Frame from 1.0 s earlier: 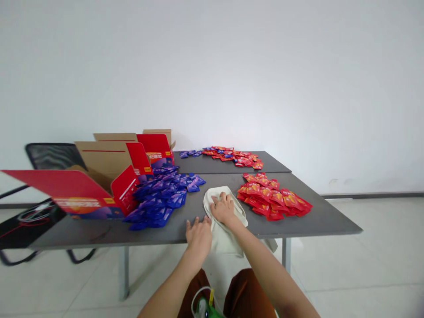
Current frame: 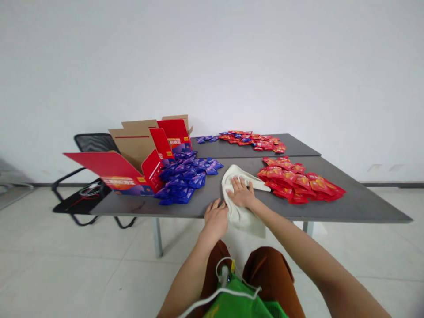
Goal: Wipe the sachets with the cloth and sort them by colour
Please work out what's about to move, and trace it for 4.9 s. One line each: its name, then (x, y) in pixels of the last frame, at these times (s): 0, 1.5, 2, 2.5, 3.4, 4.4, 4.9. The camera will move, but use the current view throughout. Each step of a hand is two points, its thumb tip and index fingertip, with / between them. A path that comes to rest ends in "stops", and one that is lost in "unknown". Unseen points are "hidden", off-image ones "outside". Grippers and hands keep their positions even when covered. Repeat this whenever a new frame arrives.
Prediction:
white cloth: (242, 200) (244, 221) (238, 221) (244, 215) (244, 216) hidden hidden
left hand: (226, 213)/(232, 206) (227, 197)/(231, 198) unknown
right hand: (228, 191)/(231, 181) (227, 187)/(230, 191) (216, 188)/(220, 192) (230, 185)/(235, 190) (234, 187)/(239, 192) unknown

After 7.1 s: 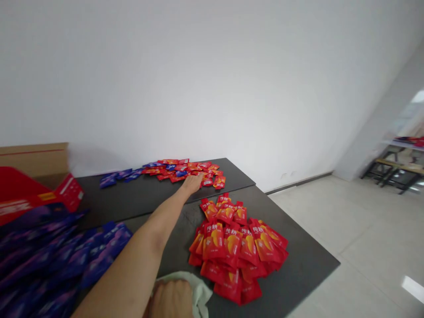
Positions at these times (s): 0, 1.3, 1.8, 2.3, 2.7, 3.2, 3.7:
white cloth: (189, 290) outside outside outside outside outside outside
red sachet: (206, 181) hidden outside outside outside outside outside
right hand: (151, 306)/(152, 309) (121, 299)/(128, 287) (113, 306)/(121, 290) outside (123, 295)/(134, 281) outside outside

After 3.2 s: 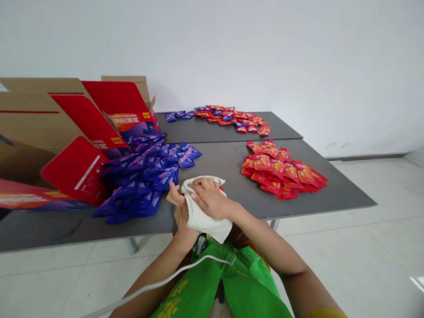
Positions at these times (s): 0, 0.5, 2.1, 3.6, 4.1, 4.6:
white cloth: (207, 212) (217, 213) (218, 214) (220, 213) (221, 216) (232, 209)
red sachet: (222, 193) (202, 203) (260, 145) hidden hidden hidden
red sachet: hidden hidden hidden (218, 139) (212, 157) (215, 170)
red sachet: hidden hidden hidden (224, 134) (217, 149) (215, 154)
left hand: (200, 196)/(175, 184) (194, 199)/(170, 183) (268, 160)/(259, 145) (224, 155)/(222, 146) (216, 155)/(210, 150) (213, 169)/(213, 173)
right hand: (194, 193)/(191, 182) (197, 202)/(190, 191) (220, 193)/(221, 194) (215, 190)/(218, 194) (216, 193)/(220, 196) (249, 177)/(241, 187)

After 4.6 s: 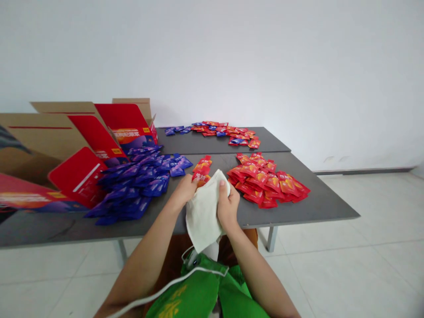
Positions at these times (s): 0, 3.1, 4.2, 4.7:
white cloth: (206, 212) (188, 220) (201, 218) (201, 216)
red sachet: (201, 178) (204, 190) (243, 139) hidden
left hand: (198, 177)/(198, 182) (179, 198)/(184, 194) (232, 146)/(239, 135) (227, 152)/(224, 154)
right hand: (223, 183)/(217, 193) (178, 209)/(181, 189) (198, 198)/(203, 195) (199, 201)/(204, 194)

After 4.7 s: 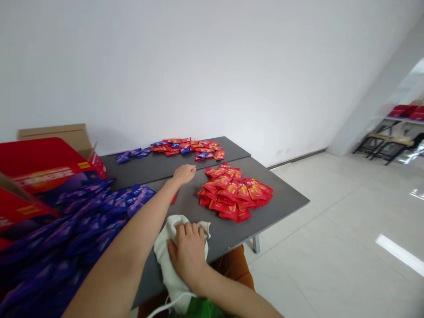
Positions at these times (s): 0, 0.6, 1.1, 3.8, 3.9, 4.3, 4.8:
white cloth: (176, 260) (183, 265) (185, 244) (163, 284) (166, 264) (171, 265) (170, 267)
red sachet: (174, 197) (183, 212) (173, 209) hidden hidden (130, 195) (218, 151)
left hand: (193, 172)/(191, 174) (169, 216)/(172, 209) (162, 251)/(170, 232) unknown
right hand: (171, 241)/(176, 229) (177, 236)/(181, 225) (163, 227)/(168, 215) (146, 246)/(149, 235) (153, 232)/(158, 222) (165, 231)/(166, 228) (173, 233)/(172, 229)

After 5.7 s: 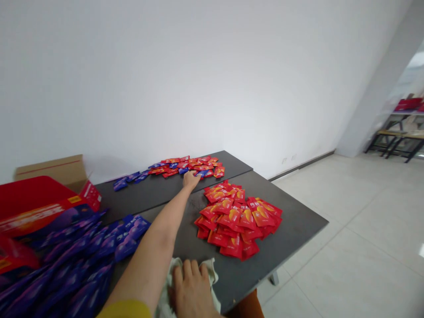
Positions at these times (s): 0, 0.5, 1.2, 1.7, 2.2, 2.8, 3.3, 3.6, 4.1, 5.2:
white cloth: (185, 281) (183, 273) (171, 268) (146, 271) (160, 257) (163, 254) (140, 299) (146, 311) outside (177, 265)
blue sachet: (205, 174) (199, 175) (140, 284) outside (134, 307) (118, 302) outside outside (146, 309) outside
left hand: (201, 175)/(197, 172) (200, 175)/(197, 175) (135, 301)/(132, 295) outside/(137, 309) outside/(136, 312) outside/(117, 305) outside/(140, 312) outside outside/(113, 314) outside
right hand: (178, 281)/(175, 276) (175, 282)/(177, 269) (167, 235)/(180, 218) (141, 273)/(149, 260) (150, 265)/(157, 249) (159, 246)/(166, 227) (137, 305)/(139, 282) (141, 310)/(140, 295) outside/(134, 304) (170, 270)/(174, 256)

